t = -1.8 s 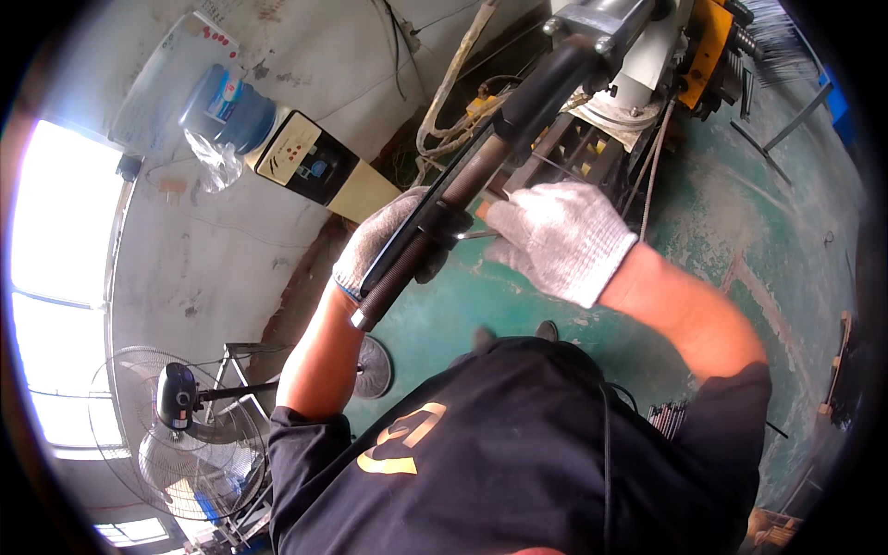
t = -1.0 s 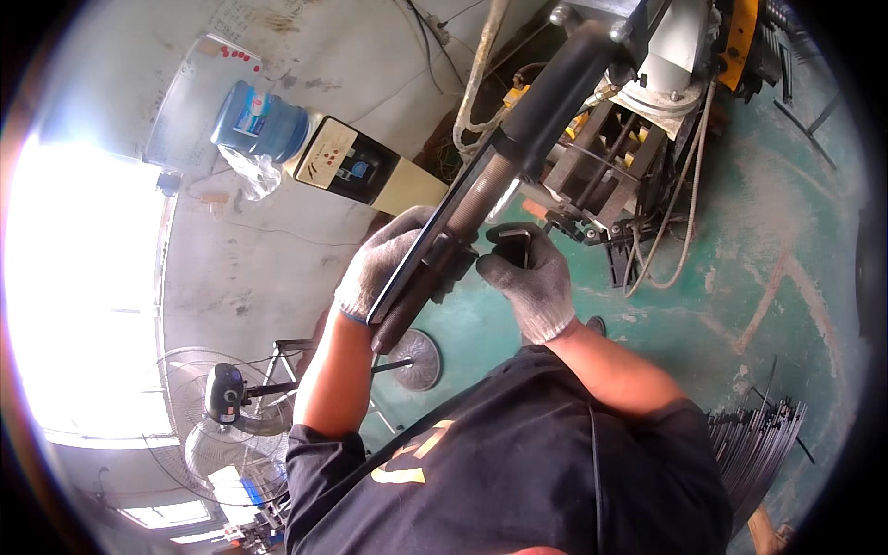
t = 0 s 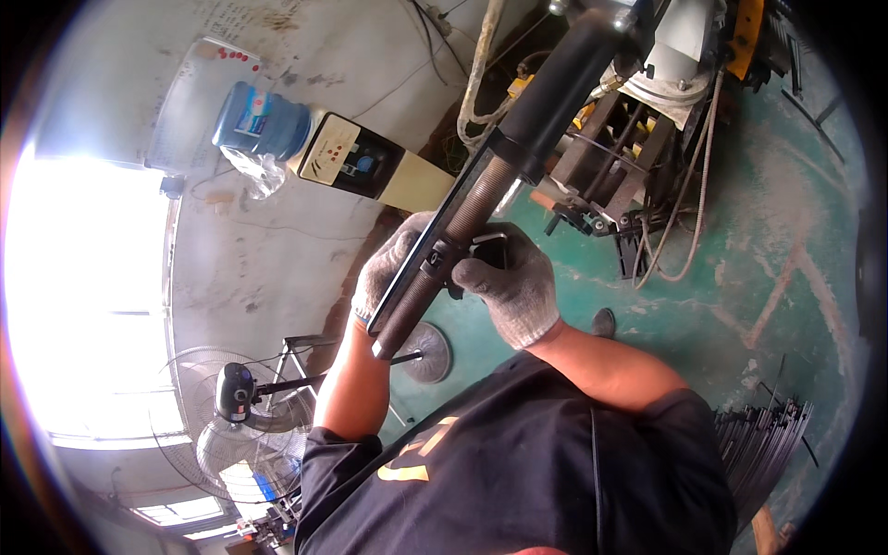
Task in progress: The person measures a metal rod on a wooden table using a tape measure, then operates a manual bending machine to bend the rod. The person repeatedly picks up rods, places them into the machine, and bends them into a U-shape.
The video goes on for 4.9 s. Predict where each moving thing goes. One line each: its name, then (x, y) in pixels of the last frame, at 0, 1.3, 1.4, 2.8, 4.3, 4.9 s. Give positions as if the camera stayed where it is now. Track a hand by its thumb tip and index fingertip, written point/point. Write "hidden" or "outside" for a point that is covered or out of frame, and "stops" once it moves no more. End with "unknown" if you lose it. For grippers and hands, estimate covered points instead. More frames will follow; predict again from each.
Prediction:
L-shaped steel hex key: (499, 240) (457, 306) (455, 308) (381, 180) (427, 164) (419, 200)
black clamp collar with guide bar: (443, 259) (544, 243) (544, 243) (521, 236) (533, 244) (528, 244)
left hand: (437, 251)/(448, 217) (483, 295)/(498, 302) (472, 291)/(486, 298) (406, 216)/(416, 206) (440, 219)/(436, 212) (435, 222)/(427, 224)
right hand: (454, 266)/(465, 241) (489, 295)/(496, 282) (475, 291)/(481, 276) (506, 254)/(478, 221) (509, 255)/(497, 230) (500, 253)/(494, 228)

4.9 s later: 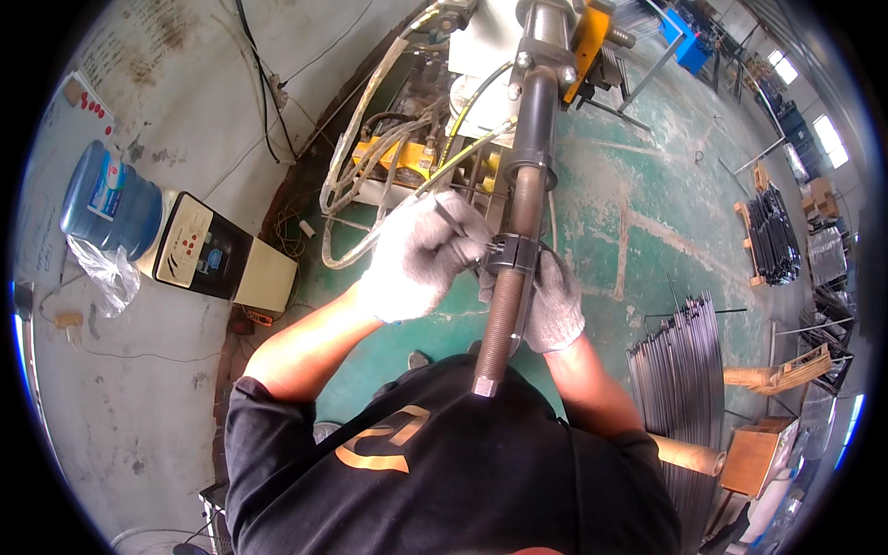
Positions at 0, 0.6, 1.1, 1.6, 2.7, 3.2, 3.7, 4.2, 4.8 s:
L-shaped steel hex key: (452, 223) (446, 262) (479, 271) hidden (472, 296) (475, 268) (473, 274) (459, 301) (477, 256)
black clamp collar with guide bar: (516, 254) (512, 250) (513, 239) (520, 241) (523, 234) (516, 236) (517, 242) (514, 235) (510, 242)
left hand: (475, 241)/(472, 244) (495, 300)/(481, 256) (458, 339)/(458, 303) (473, 364)/(466, 373) (462, 336)/(459, 290) (505, 376)/(483, 357) (494, 373)/(474, 375) (503, 308)/(503, 293) (489, 329)/(506, 323)
right hand: (543, 250)/(505, 241) (545, 249)/(506, 240) (546, 241)/(500, 239) (530, 254)/(511, 254) (561, 207)/(508, 223) (549, 213)/(501, 223) (556, 212)/(505, 225) (547, 211)/(511, 216) (543, 218)/(505, 227)

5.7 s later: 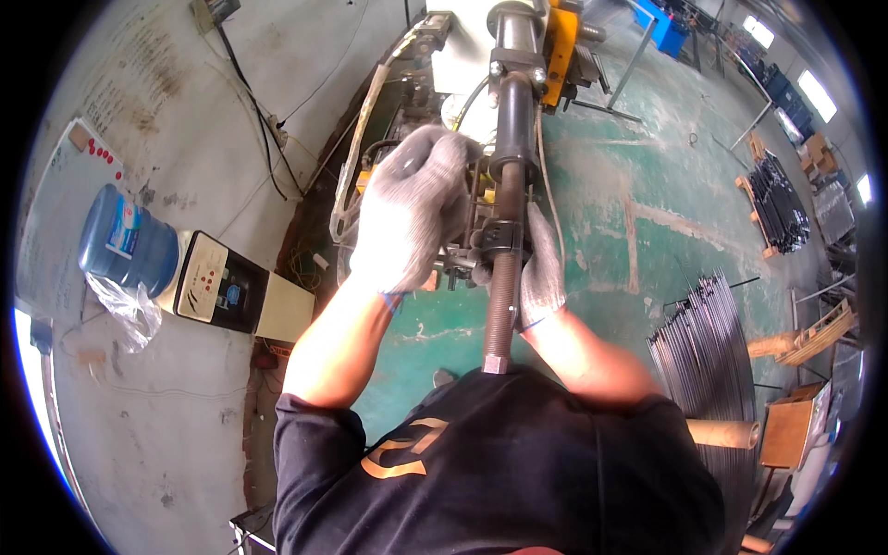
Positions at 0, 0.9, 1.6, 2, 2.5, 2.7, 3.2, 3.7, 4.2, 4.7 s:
L-shaped steel hex key: (475, 194) (475, 203) (476, 210) (474, 220) (481, 228) (482, 227) (469, 229) (461, 239) (450, 254) (439, 221)
left hand: (458, 136)/(472, 154) (507, 123)/(497, 133) (513, 116)/(504, 132) (508, 110)/(508, 119) (495, 99)/(502, 118) (486, 99)/(494, 120) (460, 106)/(473, 125) (476, 123)/(486, 166) (401, 131)/(430, 173) (457, 189)/(459, 186)
right hand: (539, 205)/(495, 219) (534, 210)/(491, 223) (535, 209)/(497, 219) (540, 206)/(503, 210) (528, 204)/(498, 218) (528, 202)/(497, 219) (538, 192)/(486, 206) (524, 194)/(497, 200) (530, 192)/(497, 200) (534, 196)/(499, 211)

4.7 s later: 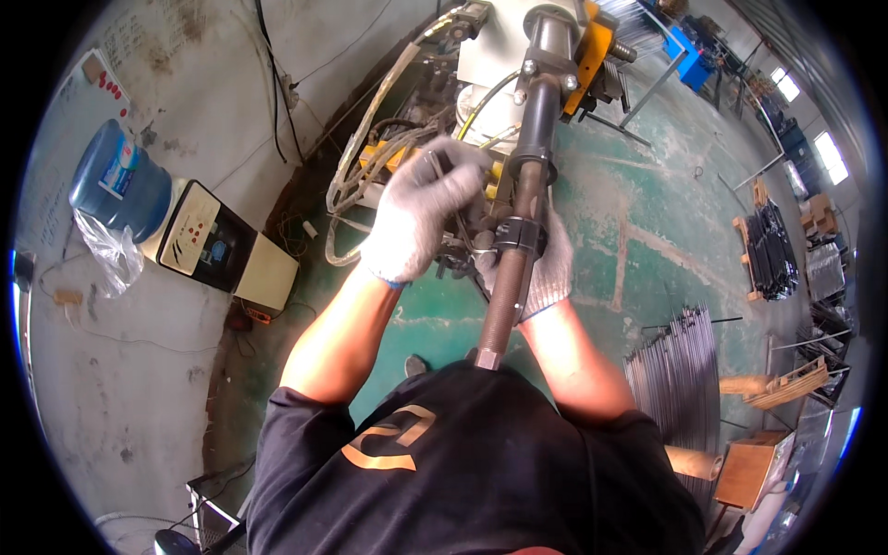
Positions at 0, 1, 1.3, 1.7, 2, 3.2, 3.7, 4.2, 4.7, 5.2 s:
L-shaped steel hex key: (455, 205) (458, 184) (467, 175) (495, 170) (481, 164) (488, 174) (488, 189) (481, 205) (486, 211) (492, 219)
left hand: (479, 176)/(481, 174) (480, 223)/(479, 223) (489, 225)/(476, 229) (495, 220)/(484, 222) (494, 222)/(484, 228) (512, 110)/(510, 122) (510, 92)/(521, 107) (501, 79)/(506, 101) (475, 105)/(484, 126) (507, 103)/(508, 121)
right hand: (548, 199)/(512, 207) (549, 199)/(513, 215) (551, 202)/(515, 218) (551, 204)/(520, 212) (550, 205)/(519, 212) (543, 210)/(512, 211) (537, 197)/(513, 200) (529, 189)/(511, 192) (531, 183)/(504, 190) (538, 196)/(514, 195)

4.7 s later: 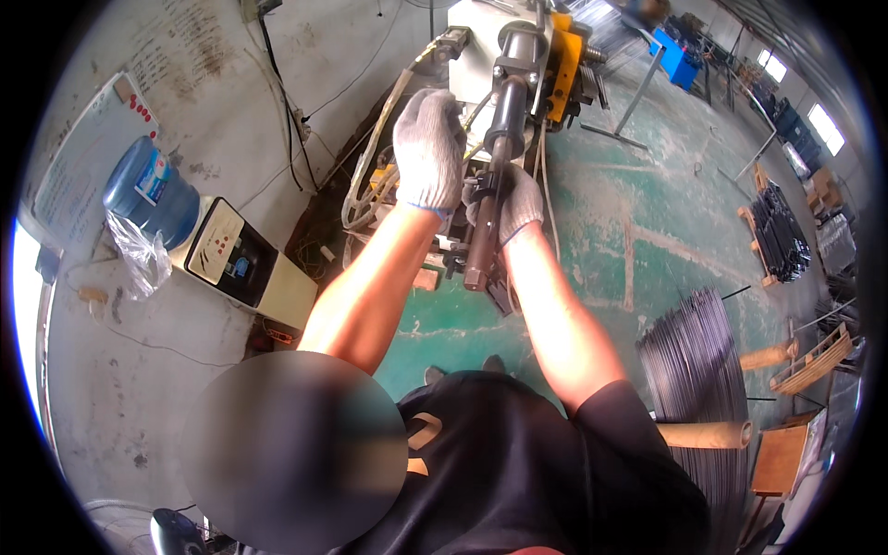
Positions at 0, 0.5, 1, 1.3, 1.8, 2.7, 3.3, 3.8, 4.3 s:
L-shaped steel hex key: (466, 176) (468, 175) (448, 117) (561, 121) (644, 135) outside hidden hidden hidden
black clamp collar with guide bar: (490, 187) (495, 186) (512, 191) stops
left hand: (444, 93)/(452, 107) (466, 88)/(471, 103) (468, 26)/(469, 45) (693, 97)/(689, 112) (639, 90)/(644, 98) (574, 122)/(574, 127) (629, 217)/(626, 221) (663, 235)/(658, 241) (709, 279)/(705, 282)
right hand: (509, 163)/(487, 171) (513, 169)/(493, 170) (523, 197)/(507, 213) (650, 189)/(628, 170) (655, 155)/(655, 149) outside (482, 10)/(473, 8) (555, 63)/(539, 64) (690, 308)/(682, 314)

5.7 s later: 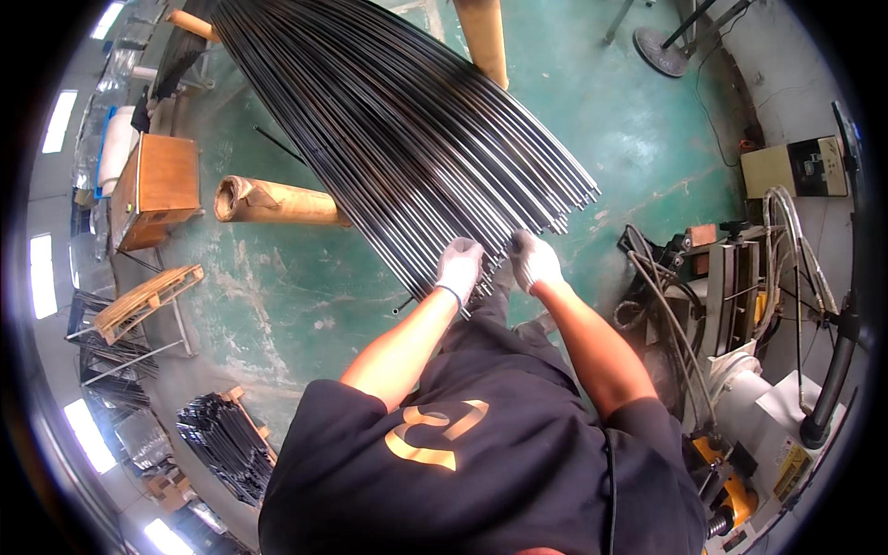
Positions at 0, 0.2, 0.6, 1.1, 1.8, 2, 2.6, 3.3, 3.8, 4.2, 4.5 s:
pair of long dark metal rods: hidden hidden hidden hidden (388, 133) (455, 207) (616, 462) (680, 507) (692, 498) (688, 496) (685, 502)
left hand: (479, 248)/(480, 250) (463, 277)/(465, 279) (456, 317)/(453, 317) (453, 315)/(453, 315) (474, 263)/(481, 270) (463, 204)/(480, 211) (607, 290)/(615, 295) (769, 377)/(765, 381) (752, 400)/(747, 406) (753, 360)/(749, 368) (746, 396)/(740, 402)
right hand: (515, 246)/(517, 246) (496, 188)/(495, 181) (438, 263)/(451, 250) (442, 255)/(447, 248) (540, 287)/(546, 293) (625, 416)/(631, 415) (617, 508)/(620, 508) (642, 553)/(646, 548) (683, 527)/(684, 519) (683, 525)/(680, 517) (687, 515)/(685, 508)

